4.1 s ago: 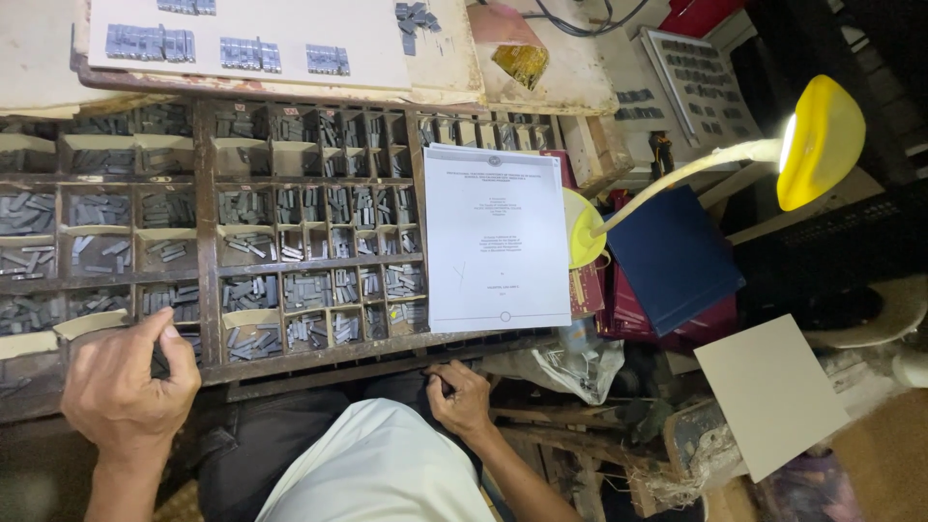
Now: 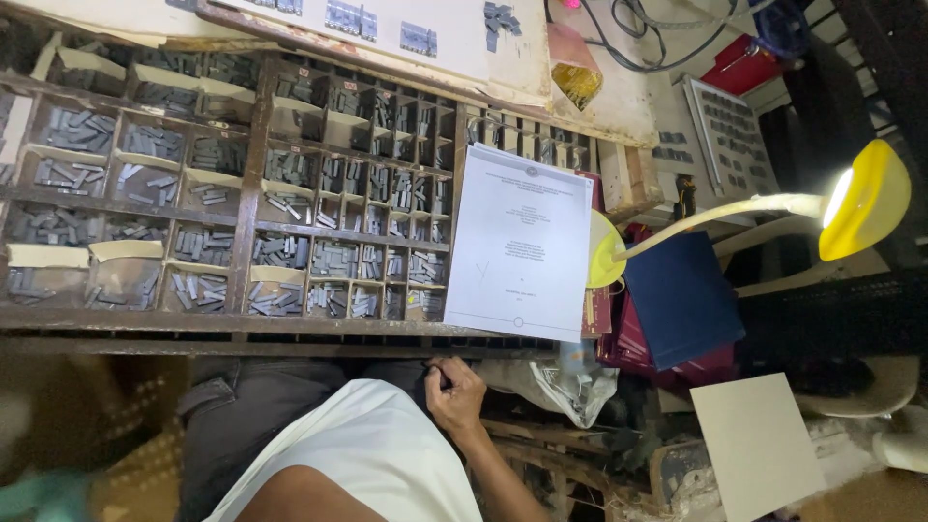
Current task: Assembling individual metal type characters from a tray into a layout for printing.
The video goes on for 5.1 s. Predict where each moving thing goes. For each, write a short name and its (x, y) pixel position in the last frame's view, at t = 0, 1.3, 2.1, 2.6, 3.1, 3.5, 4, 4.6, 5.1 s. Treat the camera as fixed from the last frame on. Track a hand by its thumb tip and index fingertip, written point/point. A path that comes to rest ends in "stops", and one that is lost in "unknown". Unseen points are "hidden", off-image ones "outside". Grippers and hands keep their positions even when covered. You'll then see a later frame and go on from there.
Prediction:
white printed title page: (521, 244) (482, 269) (491, 266) (491, 253) (497, 251) (504, 251) (511, 251) (520, 249) (522, 249)
right hand: (437, 369)/(428, 367) (427, 370)/(423, 366) (429, 371)/(433, 385) (436, 376)/(438, 387) (435, 375)/(435, 386) (436, 375)/(433, 382) (435, 374)/(427, 372) stops

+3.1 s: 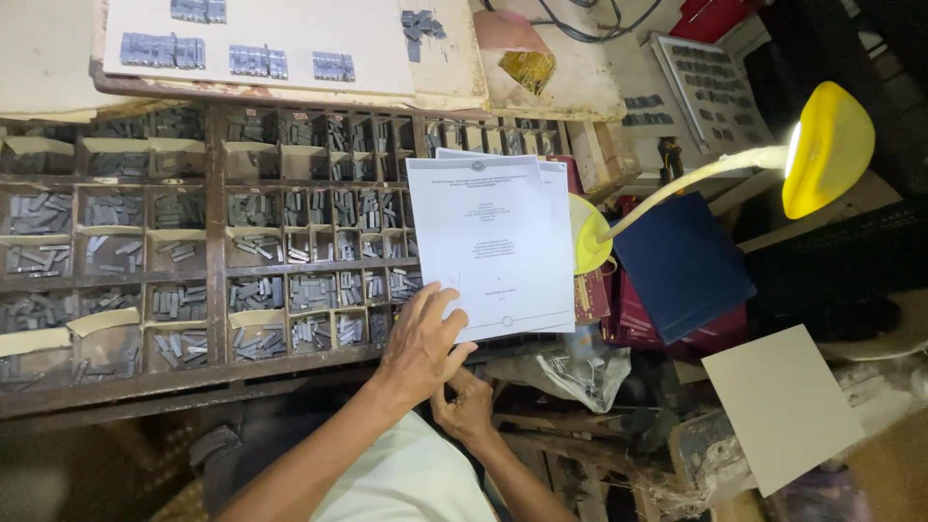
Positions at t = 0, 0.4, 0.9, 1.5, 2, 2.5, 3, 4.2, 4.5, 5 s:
white printed title page: (483, 246) (490, 245) (497, 244) (506, 241) stops
left hand: (472, 345)/(458, 324) (477, 346)/(467, 317) (485, 346)/(472, 310) (491, 336)/(483, 290) (482, 333)/(484, 296) (477, 324)/(489, 287) (478, 317)/(486, 282) (478, 317)/(488, 284) (479, 317)/(498, 294) (478, 316)/(499, 295)
right hand: (440, 380)/(443, 391) (441, 380)/(440, 388) (439, 380)/(432, 379) stops

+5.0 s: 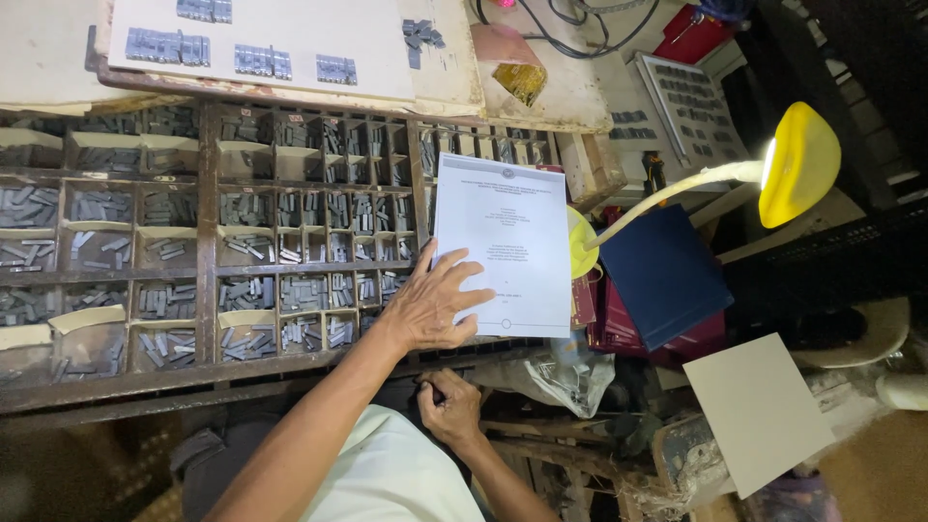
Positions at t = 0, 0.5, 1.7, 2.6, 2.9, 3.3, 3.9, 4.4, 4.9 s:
left hand: (470, 319)/(491, 300) (469, 315)/(495, 299) (472, 319)/(491, 279) (469, 317)/(495, 302) (470, 316)/(496, 303) (471, 317)/(497, 303) (470, 319)/(501, 299) (471, 320)/(485, 288) (470, 321)/(485, 288)

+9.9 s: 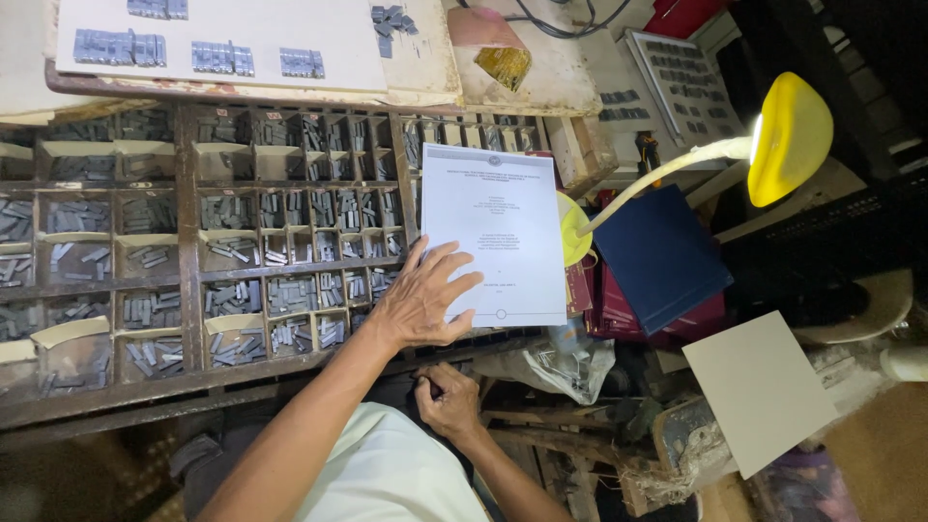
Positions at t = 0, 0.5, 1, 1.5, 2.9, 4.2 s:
left hand: (468, 313)/(480, 281) (469, 313)/(480, 280) (468, 313)/(479, 280) (468, 313)/(480, 279) (242, 402)/(232, 378) (251, 389)/(242, 366)
right hand: (425, 378)/(416, 377) (425, 378)/(417, 376) (425, 378)/(416, 376) (425, 378)/(416, 376) (325, 299)/(325, 273) (278, 313)/(273, 301)

